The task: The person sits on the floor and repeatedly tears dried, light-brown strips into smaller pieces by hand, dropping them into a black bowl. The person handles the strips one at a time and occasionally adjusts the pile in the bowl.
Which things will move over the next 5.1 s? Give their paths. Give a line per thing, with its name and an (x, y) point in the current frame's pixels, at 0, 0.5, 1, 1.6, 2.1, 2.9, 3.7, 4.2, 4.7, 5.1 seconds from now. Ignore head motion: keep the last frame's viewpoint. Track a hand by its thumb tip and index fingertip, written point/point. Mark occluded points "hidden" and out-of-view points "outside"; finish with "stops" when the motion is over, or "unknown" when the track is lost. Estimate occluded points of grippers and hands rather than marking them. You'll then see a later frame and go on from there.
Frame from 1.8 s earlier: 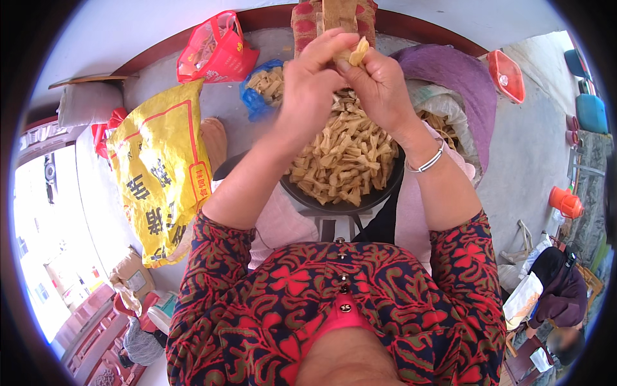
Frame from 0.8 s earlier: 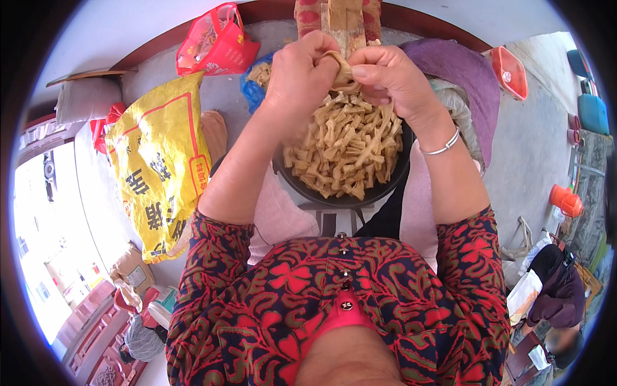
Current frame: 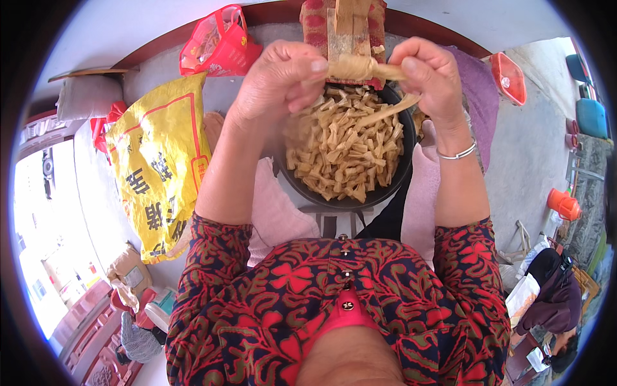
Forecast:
light-brown tofu skin strip: (359, 68) (363, 78) (353, 91) (364, 125) (374, 70) (338, 58) (368, 60) (355, 94) (358, 82) (358, 76)
left hand: (327, 61)/(301, 87) (331, 73)/(307, 97) (364, 100)/(354, 84) (350, 141)/(341, 129) (362, 87)/(356, 97) (327, 37)/(355, 59) (355, 77)/(370, 54) (332, 75)/(347, 74) (337, 70)/(334, 68) (361, 88)/(349, 95)
right hand: (394, 60)/(383, 66) (388, 75)/(388, 85) (363, 85)/(368, 96) (384, 116)/(389, 125) (428, 61)/(395, 49) (342, 82)/(344, 110) (352, 75)/(350, 74) (357, 80)/(357, 97) (374, 76)/(366, 83) (368, 79)/(361, 84)

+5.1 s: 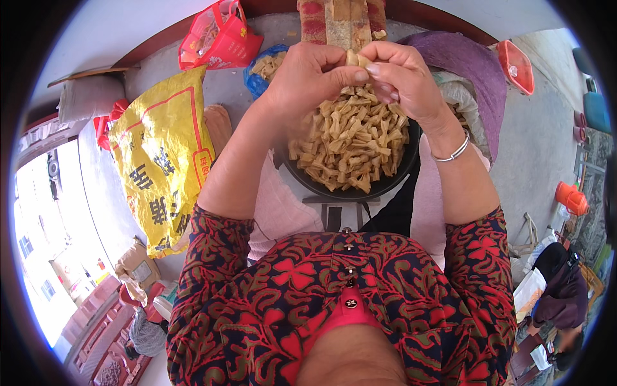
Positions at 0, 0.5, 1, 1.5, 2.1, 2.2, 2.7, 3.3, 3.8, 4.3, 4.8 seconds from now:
light-brown tofu skin strip: (356, 62) (358, 63) (367, 88) (347, 20) (365, 22) (356, 20) (345, 18) (296, 99) hidden hidden hidden
left hand: (360, 74)/(347, 82) (337, 72)/(323, 89) (352, 101)/(345, 99) (332, 30)/(325, 24) (344, 38)/(337, 28) (336, 31)/(327, 19) (329, 26)/(320, 16) (210, 19)/(229, 23) (227, 21)/(274, 17) (351, 140)/(351, 127) (352, 188)/(355, 178)
right hand: (365, 63)/(359, 70) (387, 66)/(391, 75) (381, 75)/(391, 83) (368, 19)/(373, 24) (379, 7)/(374, 13) (377, 9)/(374, 12) (362, 14)/(364, 21) (299, 84)/(302, 92) (324, 138)/(329, 149) (378, 149)/(374, 154) (387, 196)/(378, 206)

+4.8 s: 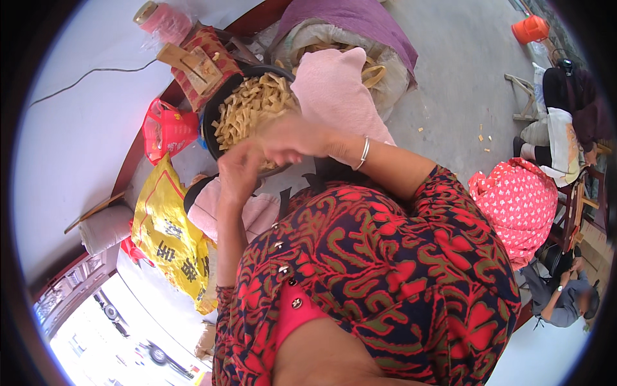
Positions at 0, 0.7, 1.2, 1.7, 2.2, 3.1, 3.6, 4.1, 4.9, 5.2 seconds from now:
long light-brown tofu skin strip: hidden (351, 48) outside (208, 152) (206, 53) (238, 75) (253, 62) (252, 58) (171, 81) (183, 94)
left hand: (258, 152)/(259, 145) (297, 162)/(291, 150) (297, 170)/(292, 159) (167, 166)/(208, 107) (126, 206)/(132, 199) (238, 106)/(230, 99) (292, 110)/(271, 99) (296, 100)/(291, 87) (152, 86)/(166, 58) (145, 89)/(152, 85)
right hand: (268, 135)/(275, 148) (363, 67)/(368, 69) outside (226, 188)/(220, 171) outside outside outside (191, 29)/(187, 37) (178, 81)/(189, 88) (182, 90)/(193, 97)

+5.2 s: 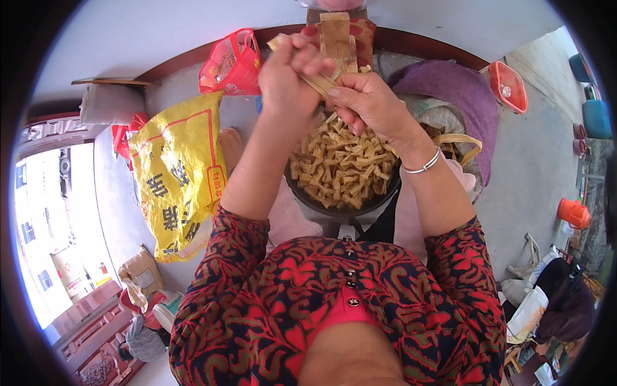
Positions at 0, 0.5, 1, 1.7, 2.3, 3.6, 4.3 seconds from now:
long light-brown tofu skin strip: (316, 83) (335, 85) (350, 91) (347, 100) (338, 87) (329, 80) (322, 77)
left hand: (283, 36)/(299, 44) (314, 70)/(338, 61) (331, 94)/(343, 81) (328, 85)/(328, 81) (305, 78)/(296, 105) (341, 77)/(351, 83) (292, 76)/(315, 59)
right hand: (329, 89)/(332, 106) (331, 104)/(340, 94) (351, 78)/(346, 98) (358, 101)/(346, 101) (367, 84)/(365, 92) (337, 74)/(330, 87) (329, 94)/(319, 88)

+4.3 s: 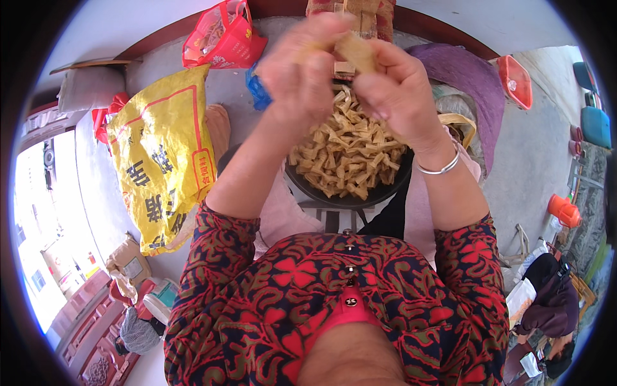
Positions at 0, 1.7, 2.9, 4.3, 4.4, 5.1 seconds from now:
long light-brown tofu skin strip: (353, 50) (360, 62) (364, 39) (373, 76) (370, 69) (368, 51)
left hand: (317, 44)/(344, 27) (323, 42)/(305, 76) (355, 64)/(339, 66) (347, 67)/(363, 65) (345, 63)/(355, 63) (370, 65)/(362, 76)
right hand: (359, 72)/(345, 62) (396, 60)/(389, 67) (376, 35)/(377, 45) (378, 73)/(379, 80) (371, 75)/(373, 75) (379, 56)/(368, 59)

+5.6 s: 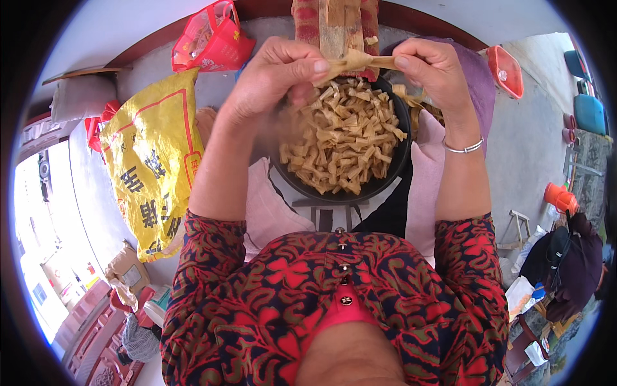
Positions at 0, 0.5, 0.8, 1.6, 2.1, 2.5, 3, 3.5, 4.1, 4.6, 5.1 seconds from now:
long light-brown tofu skin strip: (357, 62) (360, 74) (347, 20) (307, 55) (333, 47) (350, 78) (337, 62) (344, 58) (351, 61) (351, 62) (355, 81)
left hand: (319, 60)/(316, 79) (339, 85)/(334, 80) (331, 25)/(321, 22) (219, 5)/(247, 12) (345, 48)/(354, 31) (325, 57)/(342, 51) (320, 44)/(312, 46) (330, 46)/(324, 52) (320, 62)/(307, 85) (331, 59)/(314, 86) (345, 80)/(343, 65)
right hand: (394, 61)/(392, 67) (382, 65)/(387, 67) (367, 19)/(373, 21) (326, 64)/(328, 82) (336, 59)/(340, 50) (356, 61)/(358, 84) (349, 66)/(348, 80) (356, 49)/(348, 55) (385, 62)/(370, 63) (373, 60)/(382, 74) (362, 82)/(370, 85)

